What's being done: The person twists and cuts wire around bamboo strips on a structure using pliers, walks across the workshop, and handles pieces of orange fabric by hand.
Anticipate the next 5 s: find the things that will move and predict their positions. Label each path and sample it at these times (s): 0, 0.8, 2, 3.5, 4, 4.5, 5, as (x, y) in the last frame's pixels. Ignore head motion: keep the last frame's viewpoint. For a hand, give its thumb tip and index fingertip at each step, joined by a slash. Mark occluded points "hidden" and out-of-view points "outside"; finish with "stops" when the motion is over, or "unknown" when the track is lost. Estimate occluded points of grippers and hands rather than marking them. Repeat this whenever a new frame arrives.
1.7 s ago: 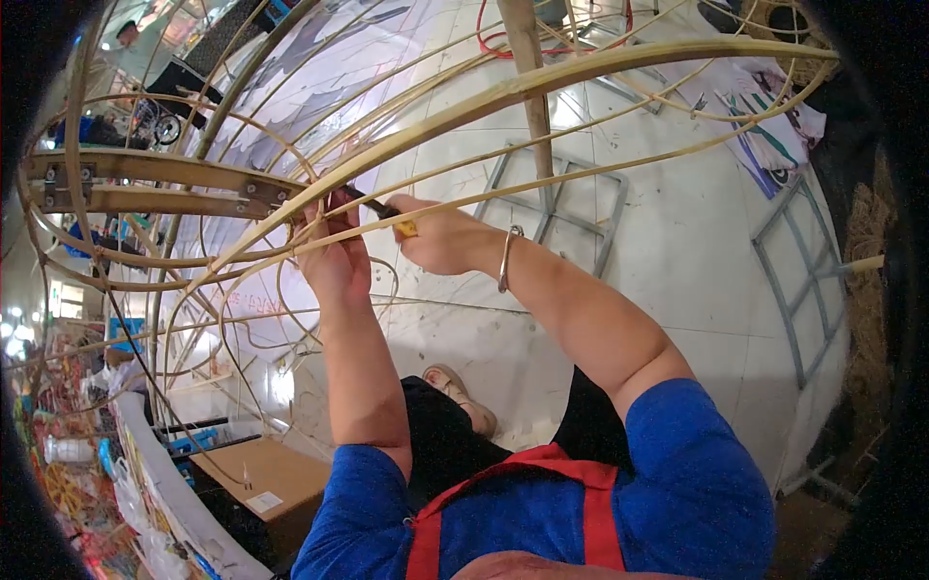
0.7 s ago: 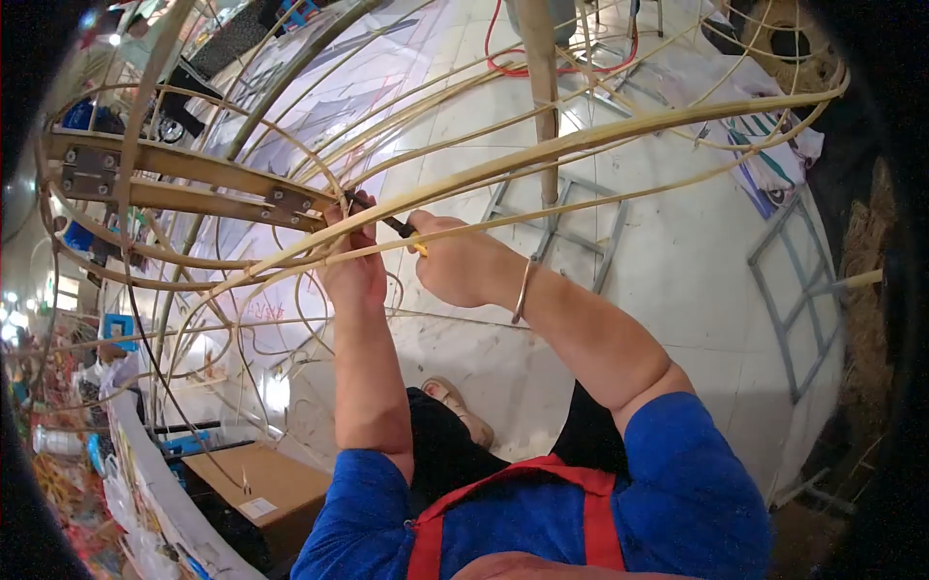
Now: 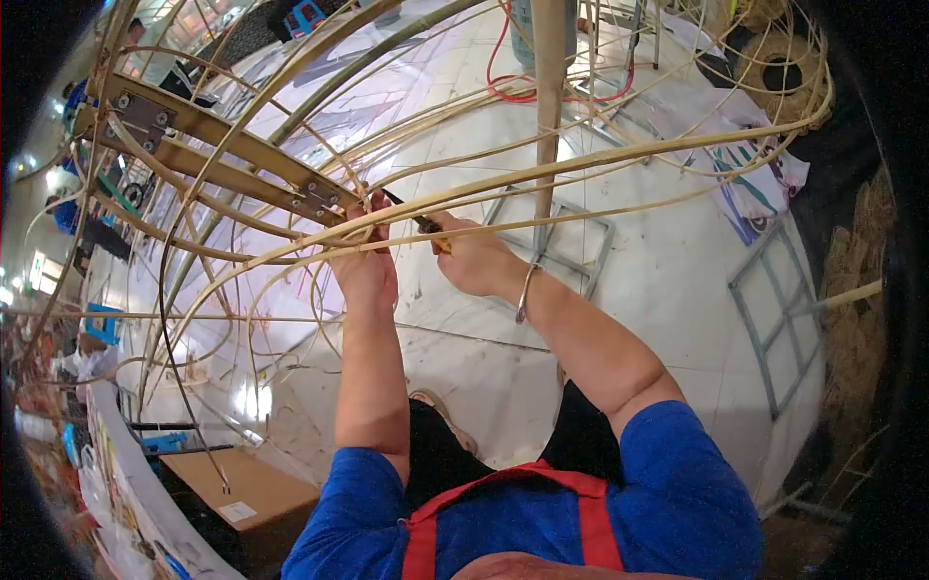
yellow-handled needle-nose pliers: (427, 225) (412, 217) (436, 168) (499, 285) (494, 300) (466, 297) (478, 289)
left hand: (352, 208)/(353, 195) (356, 212)/(354, 203) (362, 205)/(345, 195) (365, 202)/(365, 184) (368, 215)/(368, 204) (354, 242)/(377, 249) (357, 231)/(361, 209)
right hand: (445, 251)/(438, 232) (425, 238)/(418, 235) (455, 165)/(422, 141) (498, 307)/(494, 296) (484, 316)/(484, 309) (461, 315)/(465, 315) (476, 308)/(475, 304)

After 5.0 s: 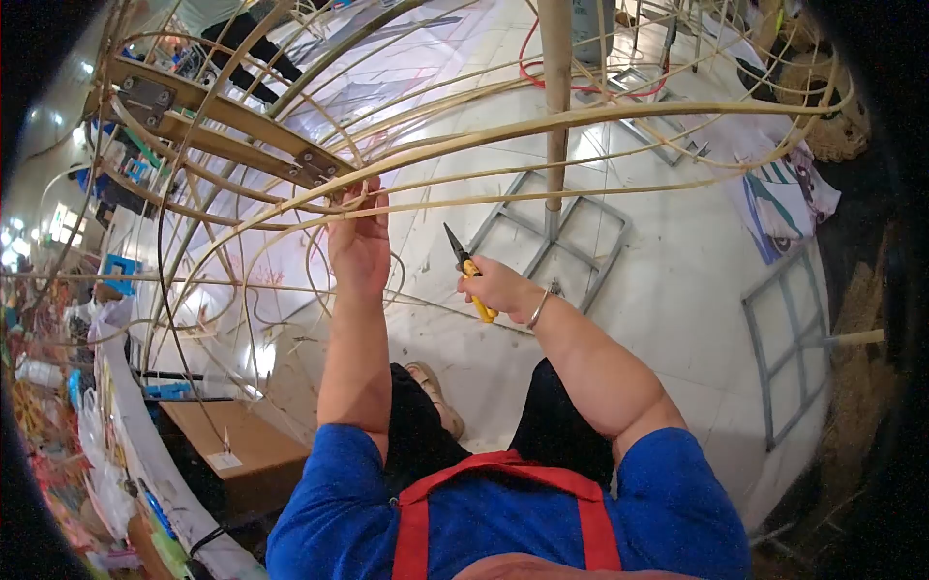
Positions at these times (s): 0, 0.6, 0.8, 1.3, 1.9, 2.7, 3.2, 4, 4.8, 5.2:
yellow-handled needle-nose pliers: (467, 267) (488, 206) (462, 122) (441, 144) (418, 147) (435, 114) (417, 128) (424, 118) (422, 115) (448, 96)
left hand: (345, 199)/(352, 179) (355, 175)/(352, 170) (362, 171)/(358, 165) (364, 167)/(356, 152) (363, 163)/(359, 149) (359, 168)/(353, 150) (357, 173)/(351, 153) (360, 171)/(353, 152) (351, 179)/(353, 156) (361, 171)/(355, 160)
right hand: (462, 286)/(463, 282) (527, 251)/(482, 183) (501, 149)/(468, 109) (464, 161)/(458, 145) (455, 170)/(445, 151) (465, 118)/(432, 93) (448, 122)/(421, 106) (464, 102)/(430, 101) (444, 100)/(436, 98) (491, 102)/(449, 82)

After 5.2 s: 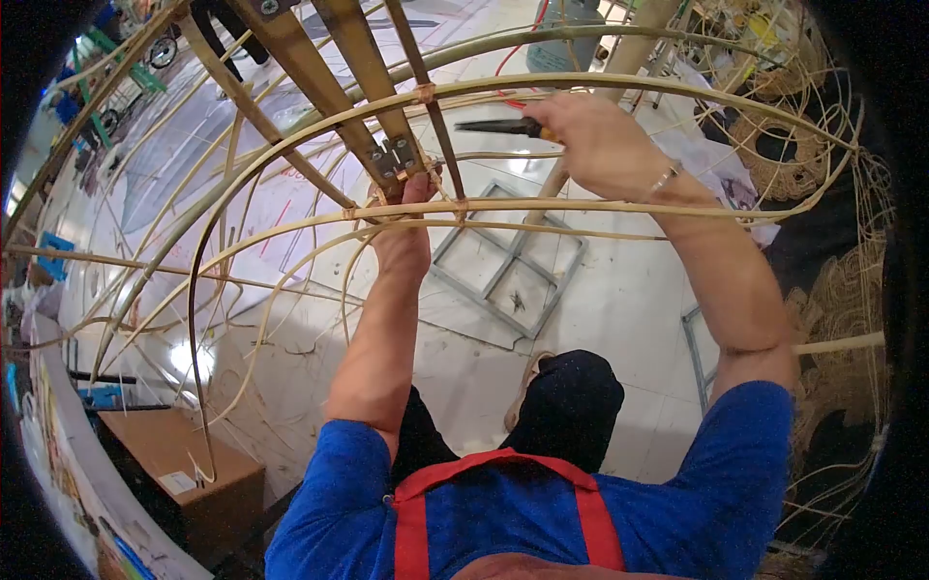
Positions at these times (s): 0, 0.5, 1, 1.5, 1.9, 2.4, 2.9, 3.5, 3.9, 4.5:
yellow-handled needle-nose pliers: (533, 128) (610, 336) (526, 313) (490, 316) (425, 383) (112, 534) (59, 470) hidden hidden hidden
blue-handled combination pliers: hidden hidden hidden hidden (129, 541) (129, 541) (129, 541) (129, 541) (129, 541) (85, 530)
left hand: (418, 177)/(406, 163) (402, 177)/(393, 167) (400, 182)/(399, 170) (403, 296)/(431, 312) (418, 367)/(436, 346) (108, 519)/(125, 523) (74, 469)/(76, 479) (102, 517)/(95, 518) (115, 521)/(112, 523) unknown
right hand: (573, 147)/(537, 116) (599, 331)/(607, 302) (527, 335)/(517, 317) (490, 334)/(488, 322) (441, 405)/(425, 364) (464, 374)/(455, 360) (472, 368)/(466, 355) (462, 383)/(453, 374) (563, 509)/(557, 521) (561, 480)/(555, 485)

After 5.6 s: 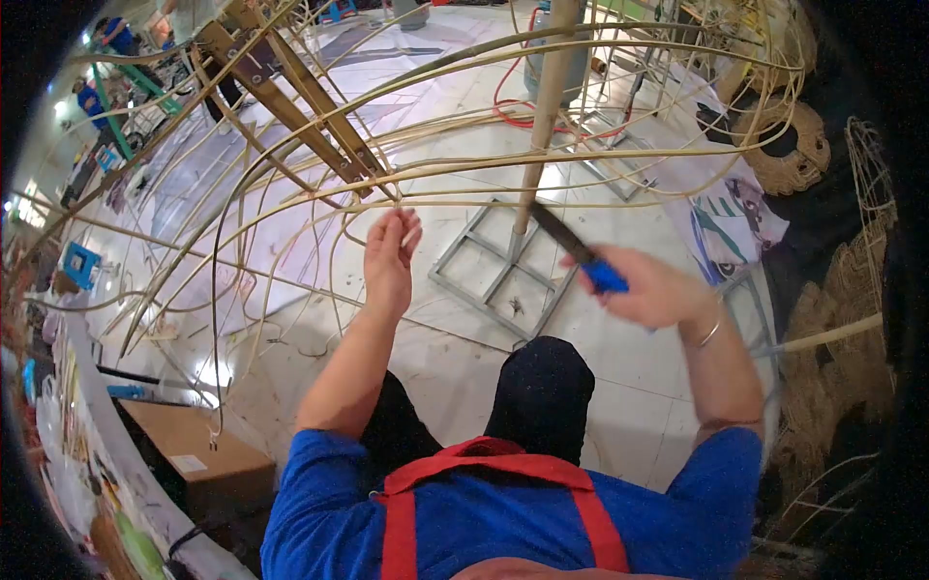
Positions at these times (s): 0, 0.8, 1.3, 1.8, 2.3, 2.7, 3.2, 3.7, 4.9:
blue-handled combination pliers: (592, 265) (432, 136) (439, 130) (433, 125) (434, 124) (445, 125) (458, 139) (471, 131) (442, 133)
left hand: (399, 223)/(404, 214) (372, 168)/(374, 157) (369, 170)/(366, 160) (376, 168)/(368, 154) (379, 168)/(368, 157) (381, 163)/(373, 152) (380, 166)/(375, 157) (377, 167)/(377, 156) (370, 171)/(374, 162)
right hand: (602, 304)/(565, 269) (474, 129)/(436, 108) (476, 125)/(440, 111) (467, 115)/(436, 105) (462, 109)/(440, 106) (466, 122)/(451, 113) (494, 137)/(473, 131) (508, 158)/(484, 148) (466, 125)/(451, 116)

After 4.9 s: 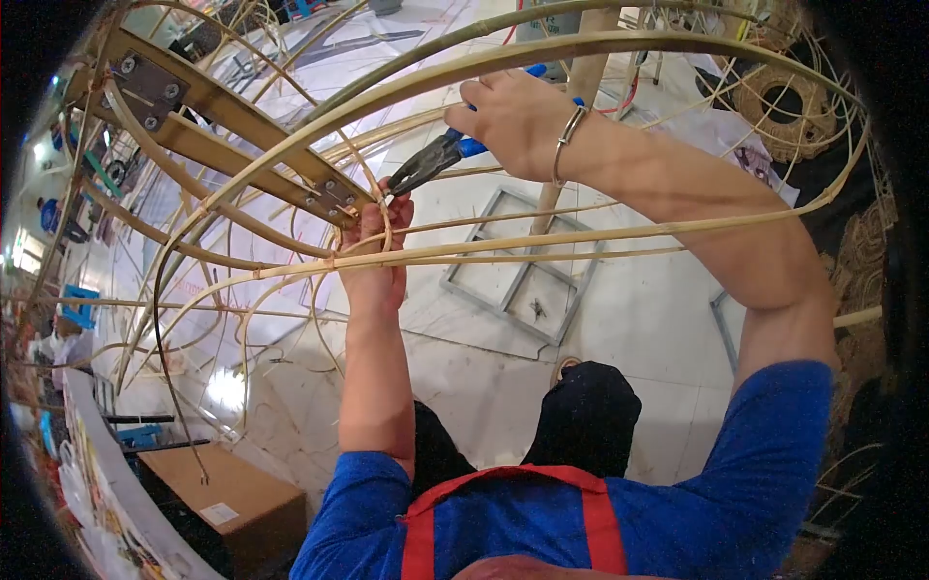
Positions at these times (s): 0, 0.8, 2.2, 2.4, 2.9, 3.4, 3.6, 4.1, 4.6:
blue-handled combination pliers: (457, 142) (447, 141) (489, 114) (472, 150) (443, 139) (452, 152) (453, 148) stops
right hand: (488, 129)/(467, 117) (471, 122)/(457, 116) (509, 150)/(513, 116) (500, 143)/(486, 130) (462, 124)/(446, 108) (489, 140)/(465, 125) (485, 131)/(465, 119) (496, 138)/(456, 95) (480, 138)/(457, 116)

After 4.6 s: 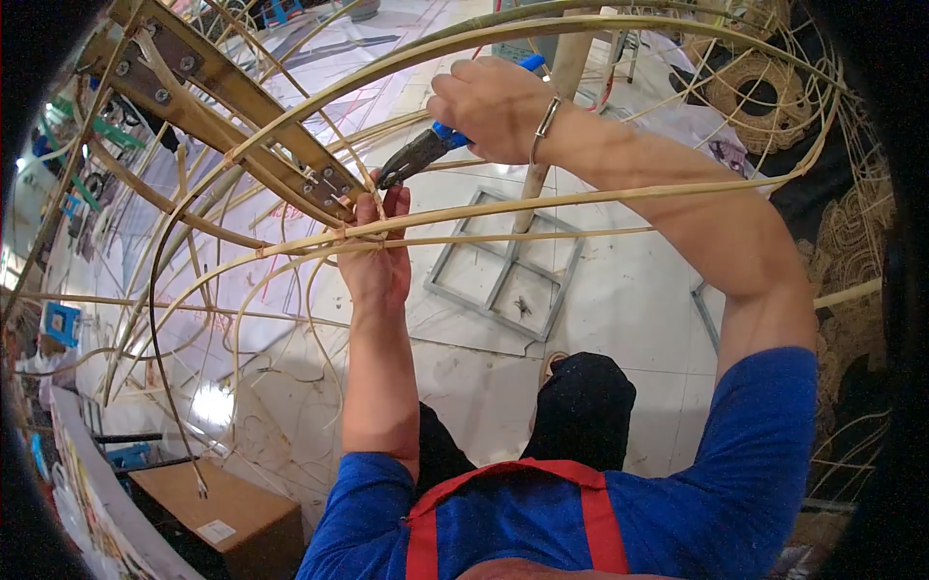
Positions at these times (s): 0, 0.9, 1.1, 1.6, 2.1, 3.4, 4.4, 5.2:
blue-handled combination pliers: (444, 135) (455, 137) (455, 138) (454, 151) (457, 148) (466, 149) (447, 145) (449, 145)
left hand: (357, 198)/(357, 184) (372, 154)/(448, 122) (401, 145)/(449, 124) (416, 147)/(444, 116) (386, 175)/(468, 145) (377, 203)/(364, 181) (352, 199)/(354, 182) (359, 200)/(354, 180)
right hand: (474, 130)/(453, 109) (455, 138)/(452, 124) (457, 137)/(454, 124) (504, 147)/(479, 87) (512, 155)/(504, 132) (521, 171)/(499, 158) (513, 122)/(466, 111) (507, 127)/(459, 112)

